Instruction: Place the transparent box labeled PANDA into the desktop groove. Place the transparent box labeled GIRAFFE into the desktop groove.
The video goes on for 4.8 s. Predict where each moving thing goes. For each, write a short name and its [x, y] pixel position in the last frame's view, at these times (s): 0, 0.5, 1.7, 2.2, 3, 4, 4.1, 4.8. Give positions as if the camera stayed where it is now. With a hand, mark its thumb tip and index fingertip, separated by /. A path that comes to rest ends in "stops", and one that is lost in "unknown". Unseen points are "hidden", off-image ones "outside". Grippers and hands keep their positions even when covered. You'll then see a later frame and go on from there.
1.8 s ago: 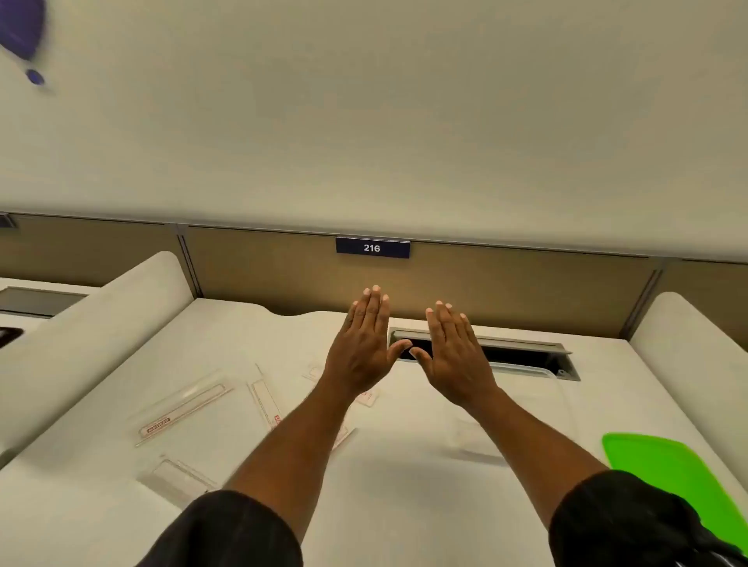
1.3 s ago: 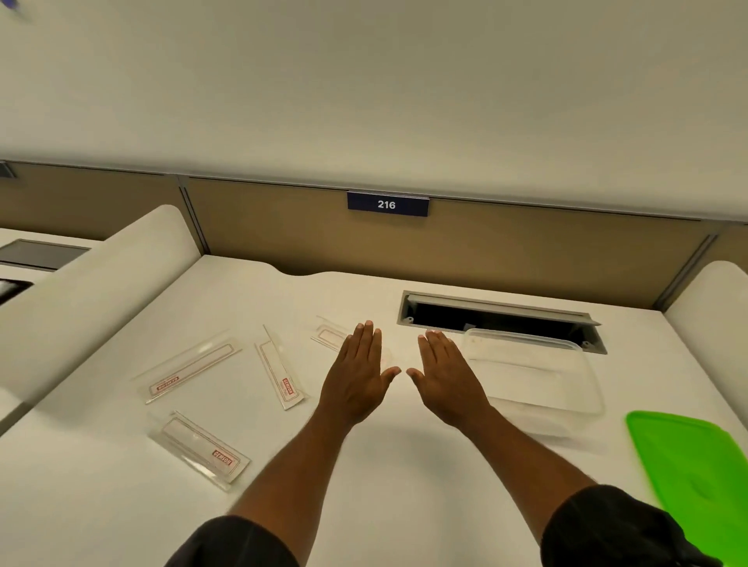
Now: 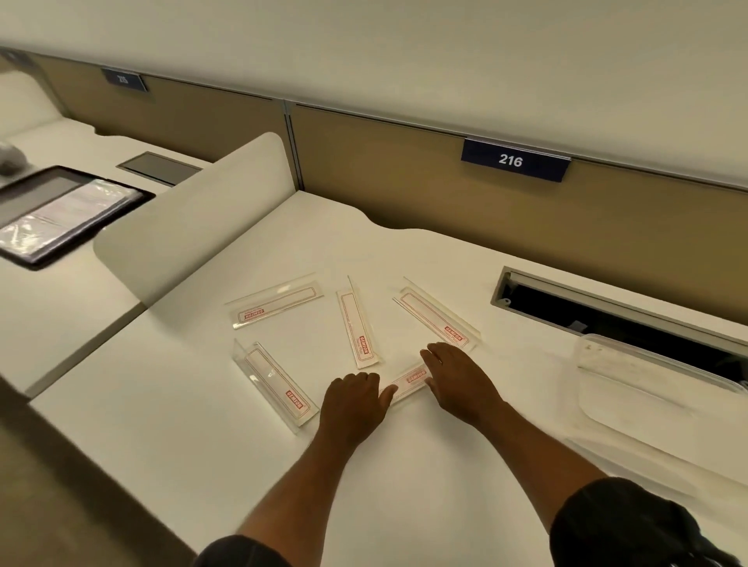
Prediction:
clear nameplate labeled PANDA: [397, 386] [394, 388] [613, 361] [687, 388] [645, 395] [634, 402] stops
left hand: [394, 387]/[373, 387] [386, 379]/[374, 394] [536, 357]/[540, 317] [609, 368]/[616, 349] [594, 366]/[600, 358] [621, 378]/[618, 365] [628, 363]/[623, 351] [432, 309]/[432, 306]
right hand: [432, 384]/[428, 358] [432, 383]/[414, 357] [654, 383]/[650, 361] [727, 416]/[730, 391] [685, 415]/[678, 394] [643, 394]/[647, 377] [631, 374]/[634, 361] [478, 321]/[485, 315]

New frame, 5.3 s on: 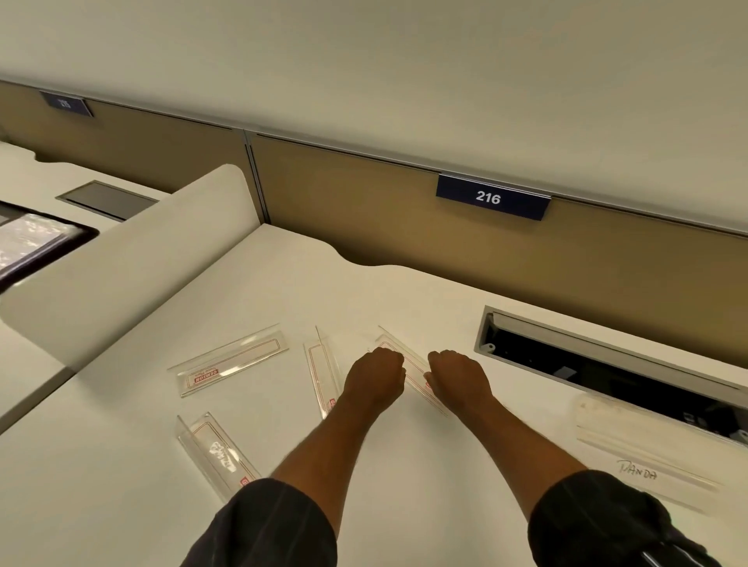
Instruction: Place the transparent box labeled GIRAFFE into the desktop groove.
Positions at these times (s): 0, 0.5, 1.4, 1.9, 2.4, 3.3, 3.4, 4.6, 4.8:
clear nameplate labeled GIRAFFE: [414, 368] [421, 339] [555, 326] [575, 359] [638, 393] [681, 462] [676, 461] [649, 472] [653, 476]
left hand: [401, 362]/[397, 358] [431, 380]/[416, 383] [516, 351]/[515, 351] [519, 352]/[535, 357] [572, 366]/[564, 331] [613, 430]/[609, 411] [609, 433]/[604, 413] [599, 433]/[596, 424] [640, 429]/[618, 407]
right hand: [426, 370]/[435, 368] [444, 346]/[447, 351] [566, 320]/[559, 330] [643, 387]/[644, 319] [698, 431]/[670, 385] [731, 493]/[721, 446] [726, 493]/[716, 449] [680, 480]/[678, 458] [653, 448]/[658, 433]

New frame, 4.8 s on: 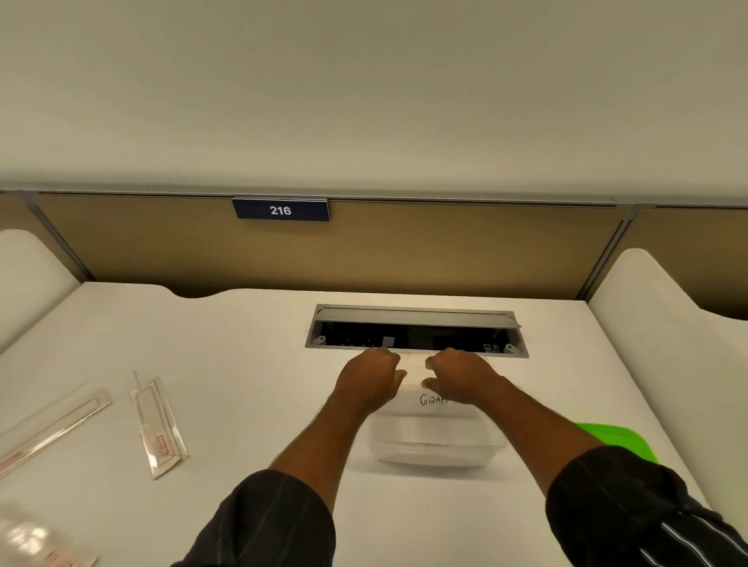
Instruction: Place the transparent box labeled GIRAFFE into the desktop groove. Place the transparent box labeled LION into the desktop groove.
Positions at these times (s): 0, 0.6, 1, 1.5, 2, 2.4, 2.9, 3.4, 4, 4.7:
clear nameplate labeled LION: [158, 426] [158, 426] [158, 426] [144, 418] [181, 386] [210, 388] [308, 388] [403, 381] [435, 411] [429, 435]
left hand: [404, 367]/[395, 356] [203, 421]/[191, 426] [135, 430]/[117, 448] [147, 430]/[140, 436] [131, 410]/[144, 410] [151, 391]/[171, 389] [289, 394]/[283, 395] [375, 389]/[370, 355] [402, 403]/[404, 382] [395, 426]/[398, 407]
right hand: [420, 379]/[430, 366] [281, 391]/[292, 374] [198, 413]/[209, 401] [202, 404]/[211, 394] [218, 391]/[221, 370] [262, 369]/[242, 325] [356, 382]/[346, 363] [445, 390]/[447, 373] [474, 416]/[474, 393] [472, 439]/[463, 410]

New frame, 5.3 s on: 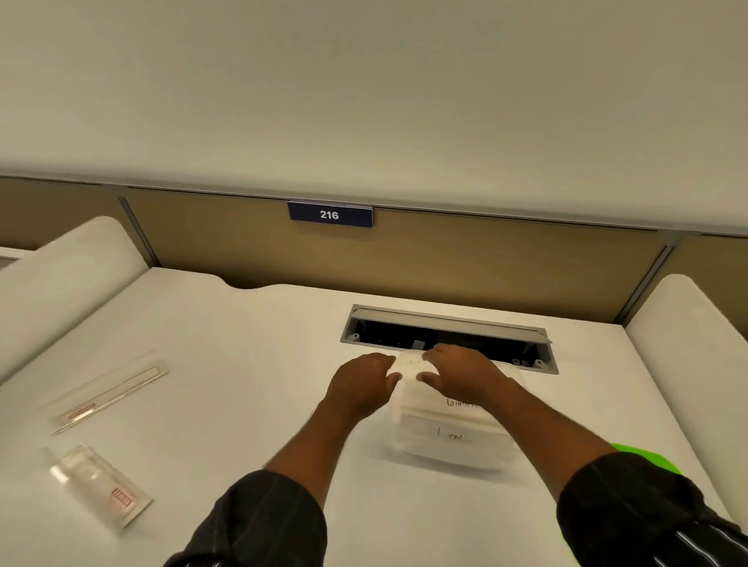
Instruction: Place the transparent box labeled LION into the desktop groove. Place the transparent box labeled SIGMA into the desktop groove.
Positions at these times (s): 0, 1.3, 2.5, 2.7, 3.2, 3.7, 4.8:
clear nameplate labeled SIGMA: [99, 486] [129, 487] [224, 386] [240, 378] [306, 363] [429, 369] [455, 400]
left hand: [399, 371]/[393, 354] [68, 477]/[82, 458] [166, 410]/[175, 366] [174, 395]/[188, 359] [251, 375]/[264, 352] [385, 374]/[396, 354] [426, 385]/[431, 376]
right hand: [417, 373]/[422, 355] [75, 508]/[111, 488] [220, 382]/[218, 368] [239, 367]/[238, 356] [316, 351]/[315, 356] [451, 366]/[444, 365] [488, 395]/[487, 384]

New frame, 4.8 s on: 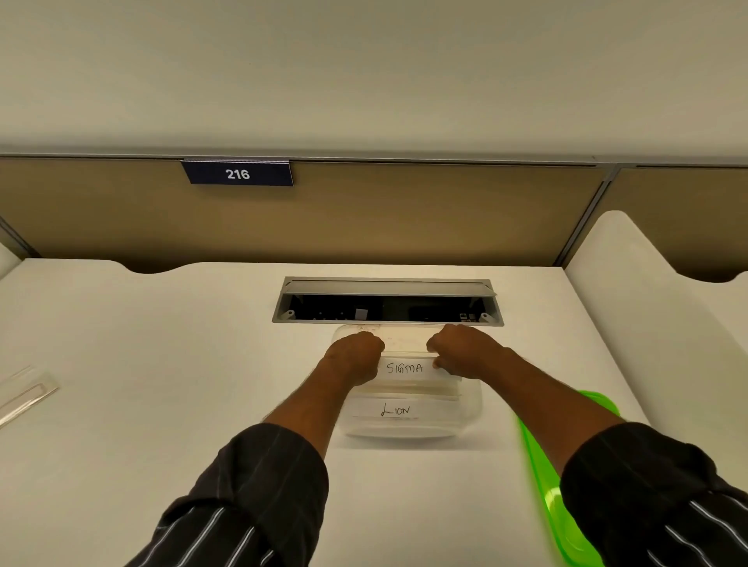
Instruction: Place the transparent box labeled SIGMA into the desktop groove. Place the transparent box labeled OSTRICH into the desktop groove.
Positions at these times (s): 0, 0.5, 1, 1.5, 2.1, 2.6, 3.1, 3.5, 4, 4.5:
clear nameplate labeled OSTRICH: [21, 395] [21, 395] [21, 395] [21, 395] [17, 408] [29, 418] [22, 395] [9, 348] [89, 293] [199, 291]
left hand: [370, 360]/[376, 349] [372, 363]/[372, 353] [317, 343]/[315, 316] [82, 393]/[82, 371] outside outside outside outside outside [102, 314]/[96, 306]
right hand: [436, 362]/[435, 349] [435, 359]/[434, 351] [329, 331]/[344, 328] [125, 371]/[154, 359] outside outside outside outside [48, 297]/[38, 290] [244, 272]/[218, 264]

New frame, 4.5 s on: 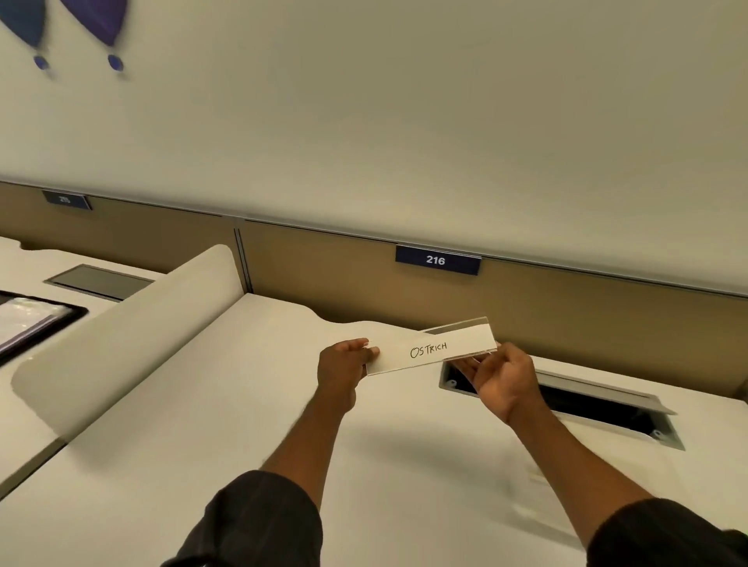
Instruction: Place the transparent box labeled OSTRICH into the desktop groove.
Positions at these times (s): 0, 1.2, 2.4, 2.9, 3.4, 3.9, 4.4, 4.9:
clear nameplate labeled OSTRICH: [429, 348] [599, 461] [601, 503] [607, 514] stops
clear plastic container: [590, 485] [590, 485] [590, 485] [590, 485] [591, 481] [596, 503] [599, 550] outside
left hand: [377, 352]/[370, 345] [549, 449]/[543, 428] [537, 474]/[540, 454] [562, 438]/[548, 438] [524, 429]/[523, 431] [517, 448]/[518, 450] [500, 492]/[510, 499] [491, 508]/[492, 520]
right hand: [485, 343]/[466, 332] [646, 479]/[628, 454] [637, 518]/[621, 490] [618, 475]/[615, 451] [663, 458]/[669, 468] [664, 482]/[677, 492] [666, 522]/[674, 531] [662, 551]/[674, 563]

